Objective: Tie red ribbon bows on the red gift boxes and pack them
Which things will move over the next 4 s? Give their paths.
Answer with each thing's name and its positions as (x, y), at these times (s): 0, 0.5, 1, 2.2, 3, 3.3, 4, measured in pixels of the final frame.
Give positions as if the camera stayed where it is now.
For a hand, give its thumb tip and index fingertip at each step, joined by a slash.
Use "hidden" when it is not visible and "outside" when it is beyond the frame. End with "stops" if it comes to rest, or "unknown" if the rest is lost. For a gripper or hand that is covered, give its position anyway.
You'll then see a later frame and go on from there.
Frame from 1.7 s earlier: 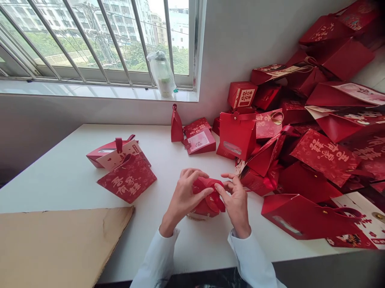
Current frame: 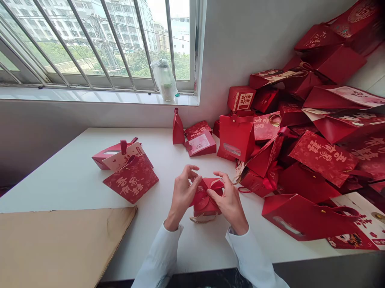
red satin ribbon bow: (206, 190) (208, 190) (208, 189) (216, 190) (204, 194) (207, 192) (210, 191)
left hand: (201, 176)/(200, 171) (200, 175)/(199, 176) (197, 181)/(198, 174) (211, 186)/(215, 189) (200, 200)/(197, 206) (199, 217)/(193, 222) (196, 197)/(193, 205)
right hand: (211, 189)/(213, 174) (214, 182)/(214, 176) (215, 181)/(221, 172) (216, 204)/(219, 189) (210, 185)/(206, 189) (215, 183)/(212, 184) (219, 208)/(219, 193)

